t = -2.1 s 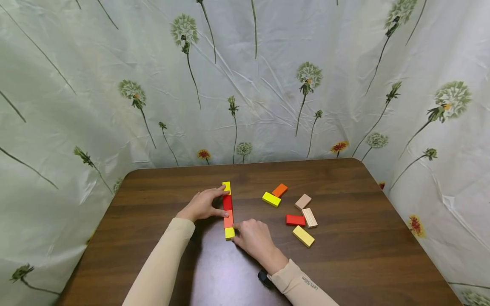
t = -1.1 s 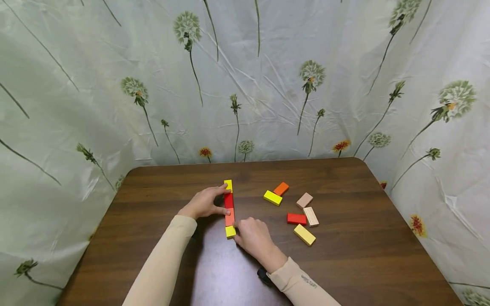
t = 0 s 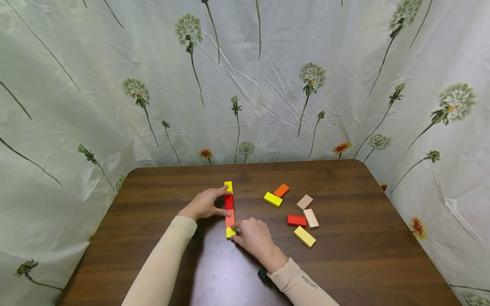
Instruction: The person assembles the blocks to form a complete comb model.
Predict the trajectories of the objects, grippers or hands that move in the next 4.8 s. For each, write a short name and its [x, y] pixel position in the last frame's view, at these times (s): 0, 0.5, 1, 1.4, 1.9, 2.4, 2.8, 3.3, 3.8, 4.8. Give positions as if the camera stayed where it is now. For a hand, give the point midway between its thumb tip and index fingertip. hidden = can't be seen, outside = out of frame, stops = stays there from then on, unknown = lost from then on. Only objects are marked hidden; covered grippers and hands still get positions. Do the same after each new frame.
bright yellow block: [273, 199] [273, 199] [273, 199] [273, 199] [273, 199] [273, 199] [273, 199] [273, 199] [271, 203] [258, 229]
right hand: [229, 236] [229, 236] [229, 236] [229, 236] [229, 236] [234, 229] [264, 206] [273, 205] [273, 208] [261, 240]

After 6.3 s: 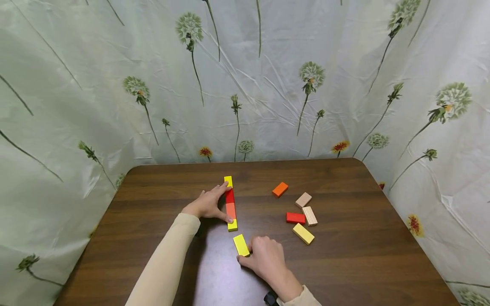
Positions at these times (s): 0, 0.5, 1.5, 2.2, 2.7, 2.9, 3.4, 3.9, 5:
right hand: [242, 260] [238, 262] [233, 260] [232, 261] [232, 261] [232, 261] [232, 261] [232, 261] [289, 236]

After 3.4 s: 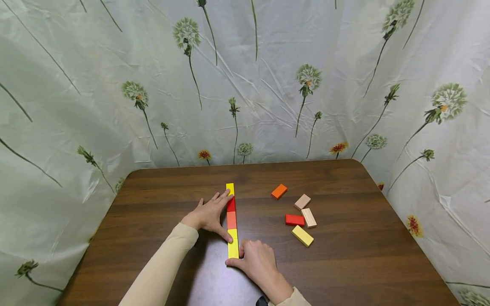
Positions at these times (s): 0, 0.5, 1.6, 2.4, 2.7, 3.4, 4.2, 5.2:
pale yellow block: [302, 235] [302, 235] [302, 235] [302, 235] [301, 238] [269, 259] [255, 274] [250, 281]
right hand: [231, 264] [231, 265] [288, 238] [305, 241] [303, 245] [270, 269] [255, 287] [247, 283]

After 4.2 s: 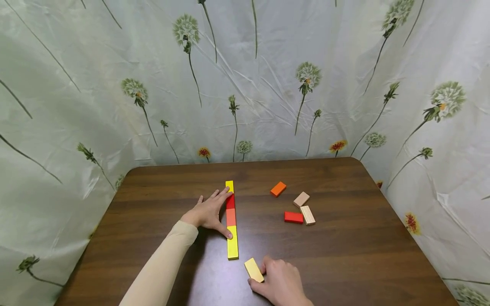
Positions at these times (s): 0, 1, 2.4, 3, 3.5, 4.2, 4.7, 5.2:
pale yellow block: [254, 270] [249, 277] [235, 272] stops
right hand: [253, 283] [246, 279] [231, 278] [231, 277] [231, 276] [231, 277] [229, 280] [229, 281]

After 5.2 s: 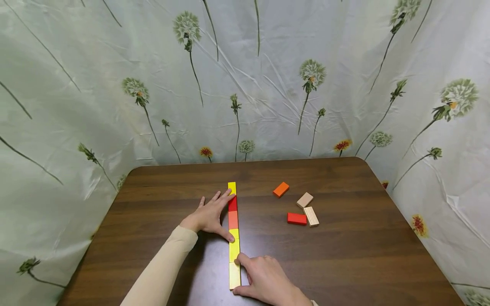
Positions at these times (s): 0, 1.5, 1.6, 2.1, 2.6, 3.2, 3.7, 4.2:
right hand: [231, 284] [239, 267] [245, 257] [280, 203] [284, 192] [283, 189] [282, 187] [277, 190]

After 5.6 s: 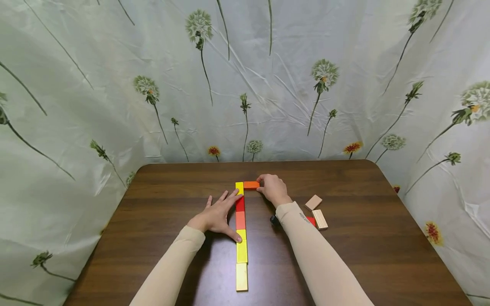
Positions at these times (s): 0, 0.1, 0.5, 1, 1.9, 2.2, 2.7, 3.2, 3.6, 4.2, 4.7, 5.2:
red block: [312, 221] [312, 221] [312, 221] [312, 221] [312, 221] [312, 221] [312, 221] [312, 221] [311, 223] [311, 222] [305, 222] [296, 221]
right hand: [255, 186] [254, 187] [254, 187] [255, 185] [261, 190] [268, 198] [284, 202] [306, 217] [310, 224] [310, 224] [304, 225] [295, 224]

